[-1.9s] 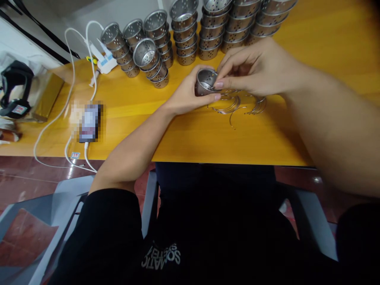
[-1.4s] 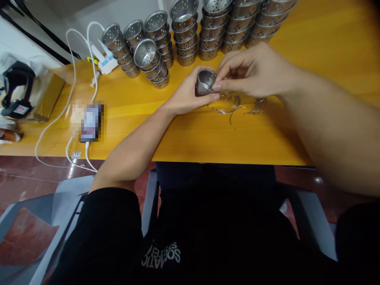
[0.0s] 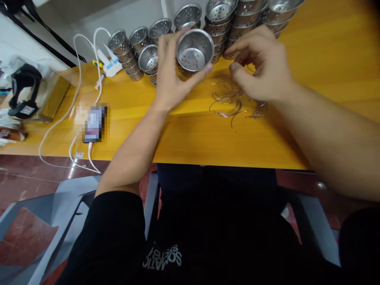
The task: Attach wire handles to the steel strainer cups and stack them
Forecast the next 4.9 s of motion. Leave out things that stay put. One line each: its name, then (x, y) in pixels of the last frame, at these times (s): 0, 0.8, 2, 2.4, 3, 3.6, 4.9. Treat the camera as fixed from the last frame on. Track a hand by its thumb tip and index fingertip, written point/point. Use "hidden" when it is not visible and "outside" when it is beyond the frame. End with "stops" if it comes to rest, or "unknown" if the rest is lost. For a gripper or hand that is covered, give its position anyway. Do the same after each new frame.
perforated steel strainer cup: (195, 51) (142, 47) (145, 49) stops
stack of steel strainer cups: (129, 60) (129, 60) (128, 60) (126, 57) (126, 76) (185, 88) (208, 65)
perforated steel strainer cup: (118, 42) (118, 42) (119, 42) (119, 42) (116, 62) (183, 74) (206, 43)
bunch of curved wire handles: (229, 93) (229, 93) (229, 93) (229, 93) (229, 93) (227, 91) (264, 88)
left hand: (204, 70)/(191, 32) (202, 95)/(199, 55) (146, 52)/(133, 63) (138, 69)/(123, 58) (147, 83)/(131, 80) (193, 108)/(184, 90) (215, 74)/(201, 34)
right hand: (224, 71)/(220, 60) (219, 75)/(220, 69) (215, 79)/(219, 73) (217, 77)/(219, 73) (219, 77)/(218, 76) (214, 81)/(214, 82) (249, 71)/(245, 74)

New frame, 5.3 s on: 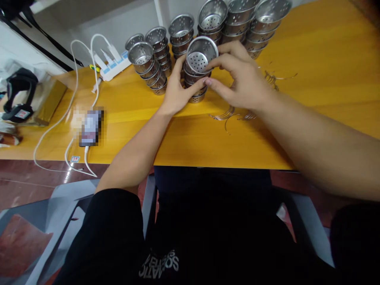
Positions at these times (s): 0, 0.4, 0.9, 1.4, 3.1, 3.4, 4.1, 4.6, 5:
stack of steel strainer cups: (196, 84) (206, 73) (221, 55) stops
perforated steel strainer cup: (201, 56) (222, 35) (212, 53) (192, 75) hidden (190, 75) (195, 78) (197, 78) (205, 82)
perforated steel strainer cup: hidden (205, 57) (228, 42) stops
curved wire handle: hidden hidden hidden hidden (221, 91) (220, 88) (216, 64) (211, 68) (211, 70)
left hand: (207, 82)/(197, 51) (198, 76)/(186, 65) (209, 86)/(197, 52) (197, 87)/(189, 63) unknown
right hand: (204, 81)/(198, 70) (220, 58)/(218, 57) (211, 75)/(214, 72) (223, 110)/(219, 105) (226, 92)/(224, 92) (202, 80)/(218, 78) (209, 66)/(214, 68) (206, 70)/(212, 71) (206, 72)/(215, 73)

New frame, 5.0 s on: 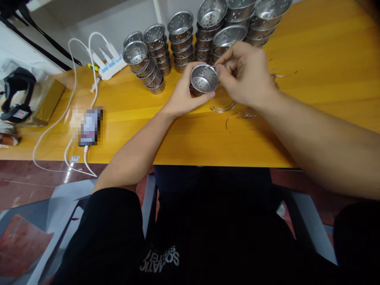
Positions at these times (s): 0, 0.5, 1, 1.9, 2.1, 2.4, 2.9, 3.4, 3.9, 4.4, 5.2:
perforated steel strainer cup: (204, 80) (205, 83) (199, 83) (197, 81) (196, 81) (196, 81) (185, 78) (182, 79) (173, 79) stops
perforated steel strainer cup: (230, 36) (230, 36) (230, 36) (230, 36) (230, 36) (230, 36) (226, 42) (234, 41) (204, 70) (200, 75) (200, 76)
curved wire handle: (210, 67) (210, 75) (204, 85) (201, 87) (199, 86) (198, 87) hidden hidden hidden hidden hidden
left hand: (215, 90)/(206, 66) (217, 96)/(208, 70) (211, 95)/(207, 72) (215, 87)/(204, 66) (213, 88)/(203, 67) (213, 89)/(202, 67) (191, 87)/(179, 68) (184, 87)/(176, 66) (211, 84)/(204, 49) (200, 81)/(192, 54) (204, 89)/(197, 60)
right hand: (205, 69)/(214, 71) (202, 77)/(207, 76) (208, 83)/(215, 79) (204, 81)/(209, 78) (206, 90)/(204, 87) (205, 97)/(196, 90) (230, 58)/(223, 42) (228, 61)/(234, 49) (203, 90)/(214, 80) (219, 94)/(227, 87) (223, 107)/(222, 104)

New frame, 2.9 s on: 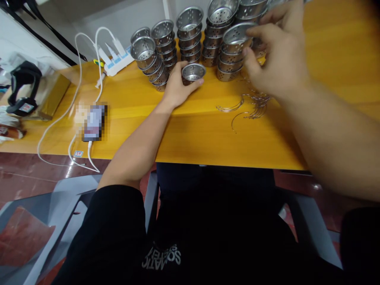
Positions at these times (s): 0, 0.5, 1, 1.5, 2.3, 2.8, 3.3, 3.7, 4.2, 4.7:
perforated steel strainer cup: (239, 37) (247, 37) (215, 66) (208, 72) (209, 73) (204, 72) (207, 69) (205, 75) (207, 75) (211, 73)
curved wire handle: hidden hidden hidden hidden (225, 99) (233, 72) (231, 58) (230, 54) (235, 51) (224, 59)
left hand: (198, 84)/(187, 64) (191, 85)/(184, 63) (221, 81)/(215, 44) (209, 78)/(202, 50) (212, 86)/(207, 56) (215, 81)/(207, 51) (214, 82)/(210, 50) (220, 85)/(211, 60) (215, 87)/(212, 58) (221, 80)/(214, 54)
right hand: (241, 55)/(236, 38) (239, 58)/(247, 46) (214, 86)/(225, 77) (229, 91)/(238, 85) (231, 105)/(231, 102) (234, 80)/(234, 77) (225, 69)/(232, 66) (223, 63)/(232, 62) (222, 59)/(232, 57) (216, 69)/(223, 67)

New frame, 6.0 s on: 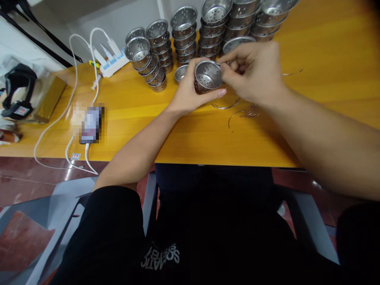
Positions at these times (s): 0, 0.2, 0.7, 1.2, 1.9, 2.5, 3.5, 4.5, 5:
perforated steel strainer cup: (208, 77) (208, 74) (204, 76) (207, 76) (211, 79) (207, 81) (204, 78) (190, 69) (183, 64)
perforated steel strainer cup: (238, 43) (238, 43) (238, 43) (238, 43) (238, 43) (238, 43) (238, 43) (229, 53) (229, 52)
curved wire handle: (216, 63) (217, 60) (215, 63) (215, 63) (216, 68) (207, 86) (204, 85) hidden hidden
left hand: (219, 88)/(215, 57) (214, 84)/(210, 53) (216, 88)/(209, 61) (216, 86)/(211, 56) (222, 89)/(217, 60) (212, 95)/(212, 67) (213, 85)/(206, 63) unknown
right hand: (211, 75)/(212, 74) (213, 73)/(213, 71) (210, 76)/(212, 71) (210, 77)/(217, 74) (215, 79)/(214, 76) (211, 93)/(219, 81) (208, 79)/(213, 73) (229, 60)/(220, 54) (224, 58)/(225, 58)

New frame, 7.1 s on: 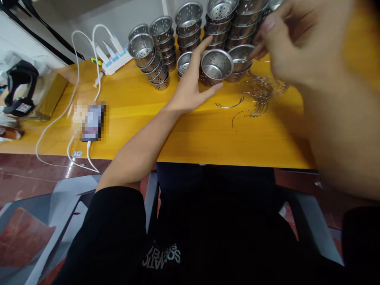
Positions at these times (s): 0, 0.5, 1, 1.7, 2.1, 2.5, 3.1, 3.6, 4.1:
perforated steel strainer cup: (216, 66) (212, 63) (208, 67) (207, 67) (204, 58) (206, 64) (210, 70) (213, 73) (215, 75)
curved wire handle: hidden hidden (259, 81) (265, 61) (274, 57) (263, 51) (239, 37) (225, 57) (221, 61)
left hand: (216, 83)/(213, 35) (212, 75)/(206, 32) (217, 83)/(211, 45) (216, 79)/(208, 45) (205, 70)/(194, 26) (213, 75)/(206, 39) (216, 85)/(218, 45) (225, 80)/(220, 50) (230, 85)/(216, 59)

